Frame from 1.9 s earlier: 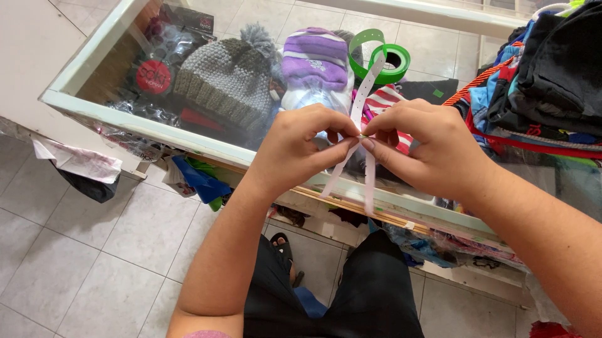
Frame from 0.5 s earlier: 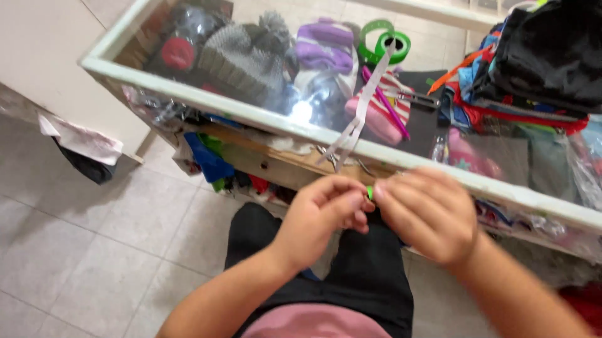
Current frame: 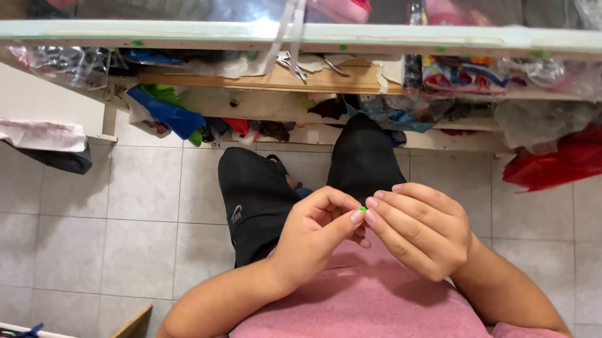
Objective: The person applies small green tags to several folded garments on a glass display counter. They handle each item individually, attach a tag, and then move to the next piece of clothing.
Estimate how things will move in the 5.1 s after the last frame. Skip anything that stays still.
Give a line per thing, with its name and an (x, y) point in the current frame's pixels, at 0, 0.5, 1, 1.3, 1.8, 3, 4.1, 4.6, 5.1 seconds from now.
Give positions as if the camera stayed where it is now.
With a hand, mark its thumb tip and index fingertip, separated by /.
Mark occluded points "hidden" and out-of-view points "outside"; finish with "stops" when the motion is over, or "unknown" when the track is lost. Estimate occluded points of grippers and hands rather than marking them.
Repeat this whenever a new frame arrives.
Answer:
small green tag: (363, 209) (381, 212) (400, 231) (412, 235) (402, 234) (396, 247) (386, 214) (385, 210) (381, 213)
left hand: (360, 215)/(360, 214) (374, 214)/(378, 215) (392, 225)/(399, 232) (405, 227)/(410, 235) (396, 226)/(401, 234) (388, 238)/(394, 248) (380, 216)/(385, 216) (378, 217)/(383, 213) (375, 215)/(380, 216)
right hand: (376, 227)/(369, 215) (476, 159)/(499, 162) outside outside outside outside (393, 222)/(392, 210) (389, 221)/(390, 204) (386, 223)/(384, 205)

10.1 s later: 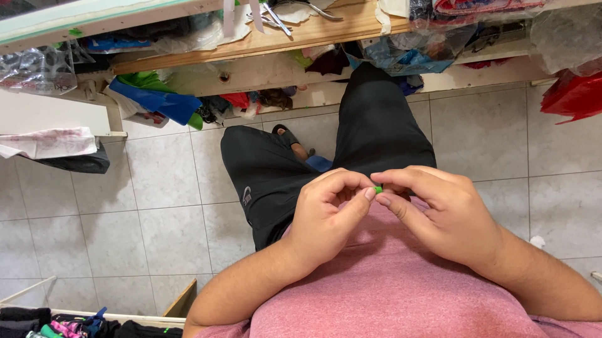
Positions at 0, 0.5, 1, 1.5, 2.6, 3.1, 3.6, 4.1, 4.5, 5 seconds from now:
small green tag: (378, 189) (379, 186) (440, 114) outside outside outside outside outside outside outside
left hand: (371, 191)/(374, 194) (372, 188)/(375, 192) (389, 148)/(393, 152) outside outside outside outside outside outside outside
right hand: (383, 199)/(377, 179) (384, 193)/(383, 191) (453, 114)/(447, 120) outside outside outside outside outside outside outside

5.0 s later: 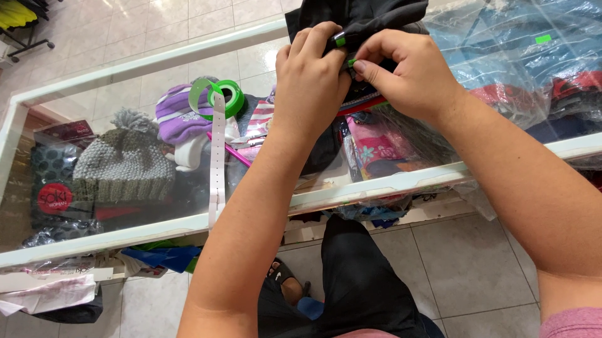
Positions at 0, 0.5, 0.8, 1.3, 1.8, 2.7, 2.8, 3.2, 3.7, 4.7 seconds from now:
left hand: (344, 69)/(340, 63) (342, 61)/(344, 54) (339, 66)/(344, 51) (343, 62)/(345, 57) (344, 61)/(343, 57) (347, 62)/(344, 61) (347, 62)/(346, 61) (348, 62)/(346, 58) (347, 62)/(344, 59) (343, 64)/(340, 56)
right hand: (359, 64)/(357, 63) (366, 58)/(365, 59) (362, 61)/(362, 63) (359, 65)/(358, 63) (358, 62)/(360, 58) (358, 60)/(360, 57) (358, 61)/(360, 58) (357, 60)/(371, 51) (362, 57)/(359, 59) (357, 57)/(353, 50)

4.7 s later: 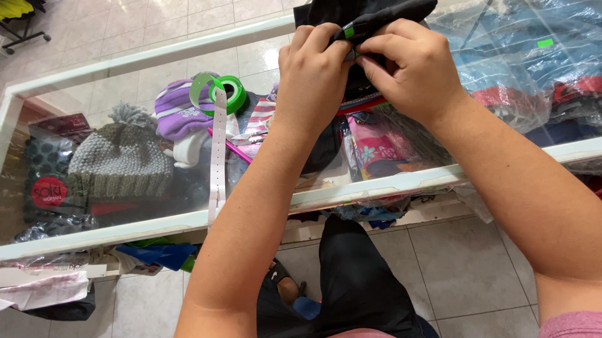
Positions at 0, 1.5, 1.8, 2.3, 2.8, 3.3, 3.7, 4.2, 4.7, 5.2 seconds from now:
small green tag: hidden (357, 48) (358, 48) (358, 49) (357, 50) (357, 58) (359, 58) (359, 70) stops
left hand: (350, 61)/(346, 53) (348, 52)/(344, 51) (348, 54)/(350, 38) (348, 51)/(347, 45) (344, 58)/(347, 48) (354, 58)/(345, 58) (353, 58)/(345, 63) (343, 70)/(353, 56) (354, 76)/(359, 63) (331, 66)/(323, 39)
right hand: (364, 54)/(360, 46) (363, 49)/(359, 37) (364, 46)/(366, 40) (367, 50)/(364, 35) (361, 52)/(365, 43) (361, 55)/(364, 50) (368, 57)/(369, 50) (377, 67)/(372, 50) (389, 52)/(387, 40) (418, 35)/outside

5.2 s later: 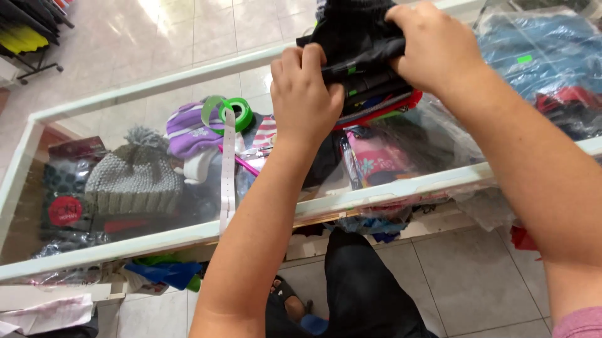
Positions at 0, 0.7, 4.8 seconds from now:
left hand: (329, 86)/(321, 63) (315, 82)/(338, 64) (338, 88)/(331, 71)

